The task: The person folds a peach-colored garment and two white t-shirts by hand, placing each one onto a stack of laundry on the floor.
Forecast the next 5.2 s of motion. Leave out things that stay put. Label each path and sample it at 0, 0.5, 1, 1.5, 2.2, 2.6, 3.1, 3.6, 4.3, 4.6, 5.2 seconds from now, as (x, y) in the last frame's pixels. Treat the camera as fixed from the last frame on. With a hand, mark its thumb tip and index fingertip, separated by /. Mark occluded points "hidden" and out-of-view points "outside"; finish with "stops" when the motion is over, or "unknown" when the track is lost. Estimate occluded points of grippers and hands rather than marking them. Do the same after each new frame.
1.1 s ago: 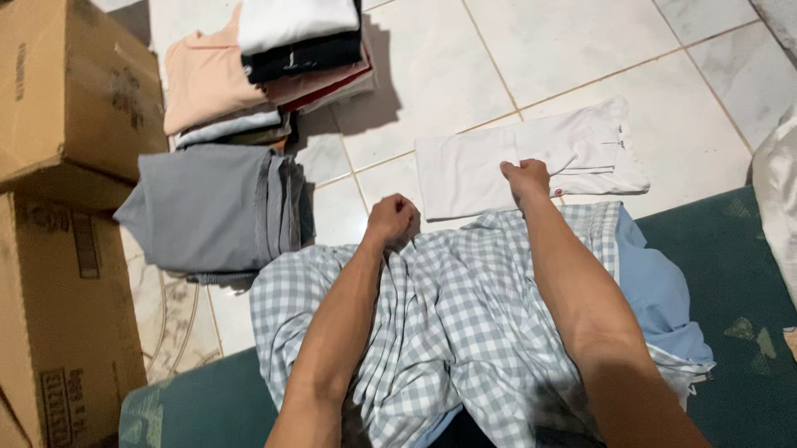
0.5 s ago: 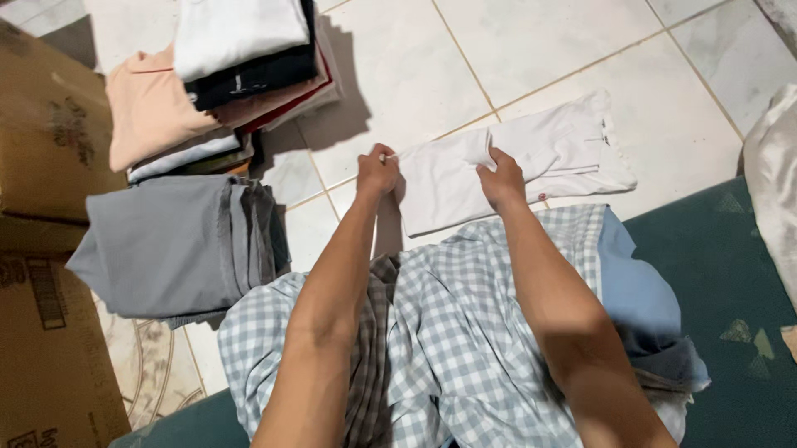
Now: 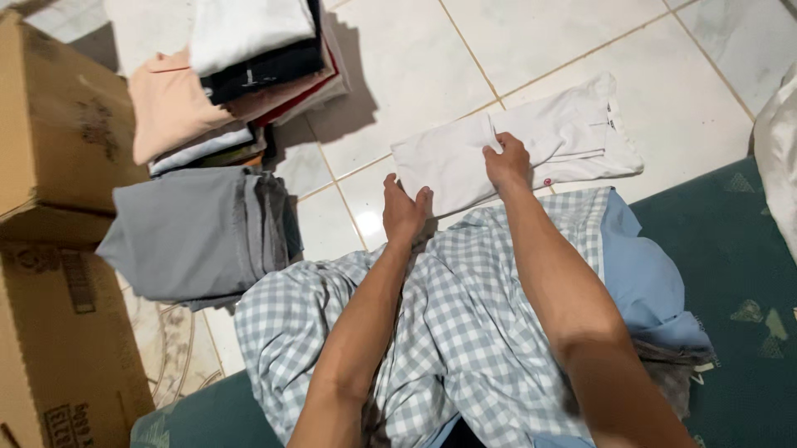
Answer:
white t-shirt with red print: (513, 147) (507, 148) (497, 153) (433, 159) (458, 144) (464, 146) (468, 150) (472, 140) (388, 177) (386, 186) (382, 165)
left hand: (423, 190)/(391, 175) (415, 208)/(401, 201) (404, 181)/(394, 191) (353, 164)/(336, 154) (450, 210)/(431, 170) (443, 208)/(443, 173) (455, 206)/(444, 173) (455, 190)/(448, 162) (319, 195)/(355, 157) (331, 176)/(357, 156) (313, 165)/(344, 143)
right hand: (487, 148)/(497, 140) (494, 156)/(509, 139) (468, 164)/(479, 148) (453, 155)/(448, 158) (488, 126)/(494, 110) (489, 143)/(519, 128) (495, 136)/(522, 119) (427, 158)/(453, 145) (433, 183)/(427, 179) (418, 190)/(413, 180) (423, 164)/(406, 153)

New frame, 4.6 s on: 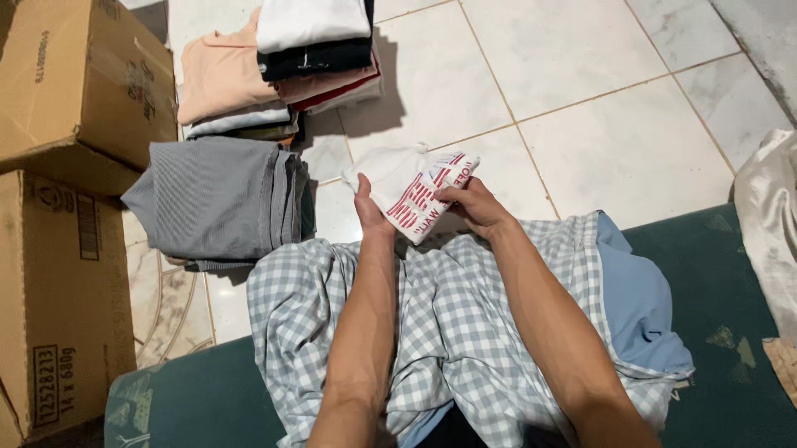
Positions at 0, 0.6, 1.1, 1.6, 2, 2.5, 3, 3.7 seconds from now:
white t-shirt with red print: (408, 189) (412, 167) (400, 167) outside (316, 30) (312, 7) (319, 14) outside
left hand: (361, 174)/(386, 162) (351, 158)/(381, 145) (335, 144)/(369, 133) (313, 148)/(352, 142) (325, 142)/(357, 139) (324, 141)/(356, 137) (301, 141)/(331, 131) (330, 140)/(363, 136)
right hand: (439, 194)/(434, 187) (449, 169)/(435, 160) (454, 170)/(439, 156) outside (340, 30)/(332, 27) (336, 0)/(334, 3) (346, 34)/(340, 31) outside

